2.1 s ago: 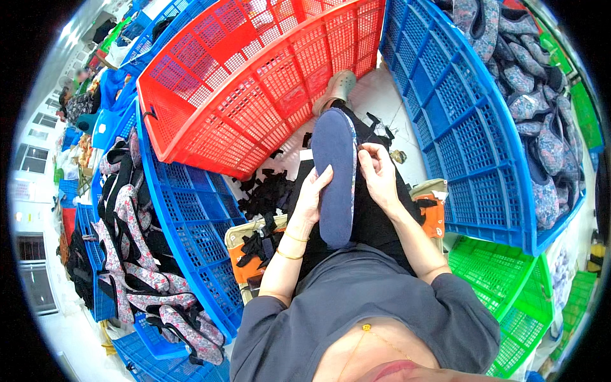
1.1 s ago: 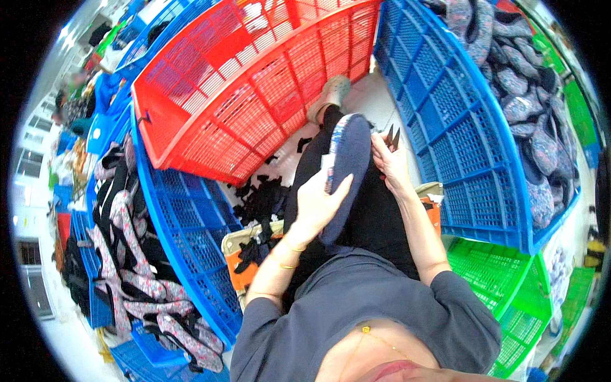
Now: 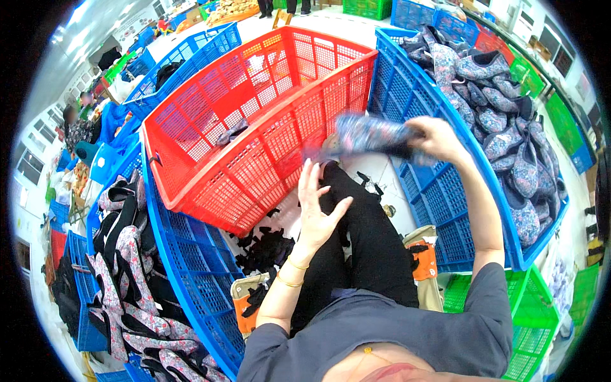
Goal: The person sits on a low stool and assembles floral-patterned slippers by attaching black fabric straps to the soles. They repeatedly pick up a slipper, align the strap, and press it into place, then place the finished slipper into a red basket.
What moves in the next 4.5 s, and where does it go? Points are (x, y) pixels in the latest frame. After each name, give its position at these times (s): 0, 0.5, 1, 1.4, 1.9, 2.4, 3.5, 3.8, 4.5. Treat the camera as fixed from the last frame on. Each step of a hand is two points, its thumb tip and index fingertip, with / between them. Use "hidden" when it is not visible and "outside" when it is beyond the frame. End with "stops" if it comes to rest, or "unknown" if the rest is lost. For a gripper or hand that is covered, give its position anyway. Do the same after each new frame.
floral slipper with navy sole: (377, 137) (351, 204) (339, 210) (340, 221) (342, 226) (343, 230) stops
small dark thread snips: hidden hidden hidden hidden hidden (379, 239) (355, 248) (375, 244) (372, 234)
navy fabric strip: hidden (352, 239) (339, 265) (354, 262) (357, 267) (356, 273) (354, 281) (314, 252) (312, 258)
left hand: (348, 199)/(315, 165) (357, 249)/(356, 253) (340, 237)/(348, 242) (349, 249)/(355, 250) (352, 251)/(359, 253) (358, 262)/(364, 265) (359, 265)/(363, 265) (316, 259)/(309, 252) (346, 233)/(345, 233)
right hand: (414, 142)/(407, 127) (361, 182)/(349, 180) (358, 195)/(360, 188) (341, 229)/(346, 222) (343, 233)/(348, 226) (378, 246)/(380, 233) (361, 257)/(360, 248) (375, 251)/(378, 239) (369, 242)/(370, 233)

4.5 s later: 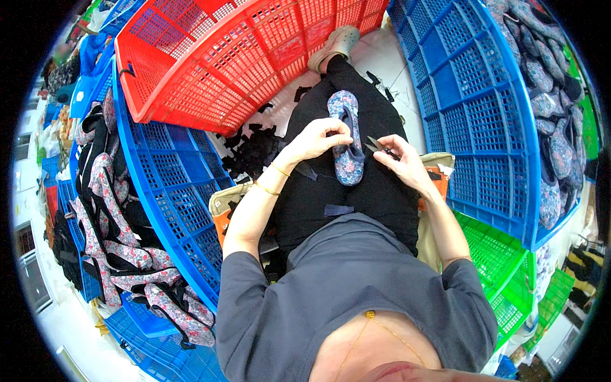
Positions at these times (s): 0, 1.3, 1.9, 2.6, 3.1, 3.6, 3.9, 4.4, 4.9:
floral slipper with navy sole: (347, 138) (346, 141) (346, 139) (346, 134) (369, 131) (338, 160) (335, 157) (344, 162) outside
small dark thread snips: (381, 147) (371, 168) (366, 165) (380, 166) (404, 131) (383, 145) (423, 119) (481, 82) (521, 57)
left hand: (349, 141)/(347, 141) (371, 154)/(363, 151) (372, 154)/(366, 151) (351, 175)/(350, 157) (345, 197)/(359, 160) (336, 136)/(333, 119) (328, 126)/(329, 114) (342, 132)/(345, 119) (158, 14)/(172, 7)
right hand: (376, 156)/(379, 145) (374, 172)/(370, 175) (368, 165)/(365, 167) (367, 164)/(367, 165) (381, 138)/(375, 124) (363, 145)/(368, 125) (381, 125)/(383, 110) (382, 127)/(383, 125) (511, 48)/(516, 52)

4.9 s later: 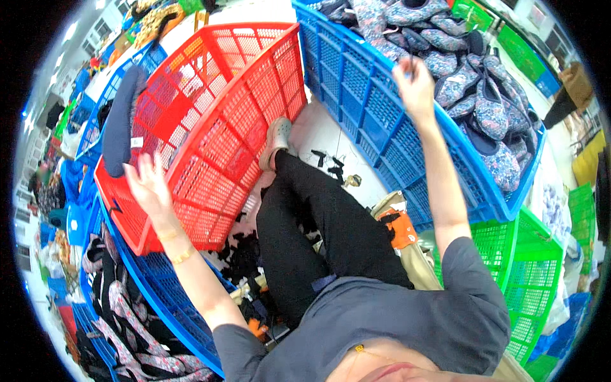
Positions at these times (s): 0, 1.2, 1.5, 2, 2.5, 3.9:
floral slipper with navy sole: hidden (294, 189) (306, 236) (314, 243) (311, 240) (309, 240)
small dark thread snips: (408, 67) (352, 213) (347, 205) (338, 192) (314, 194) (300, 196)
navy fabric strip: hidden (248, 177) (286, 211) (306, 201) (303, 185) (283, 178)
left hand: (126, 168)/(134, 157) (262, 185)/(250, 166) (294, 218)/(287, 197) (311, 210)/(311, 197) (305, 193)/(302, 193) (286, 183)/(289, 188)
right hand: (395, 67)/(402, 65) (341, 220)/(345, 220) (346, 245)/(343, 241) (335, 201)/(333, 189) (315, 202)/(318, 199) (302, 201)/(309, 200)

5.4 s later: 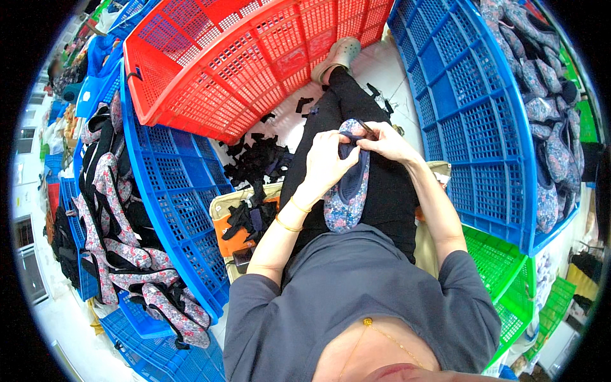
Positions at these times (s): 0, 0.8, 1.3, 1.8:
small dark thread snips: (367, 129) (375, 137) (360, 147) (365, 146)
right hand: (359, 144)/(351, 137) (371, 144)/(371, 136) (363, 150)/(364, 156) (366, 144)/(370, 152)

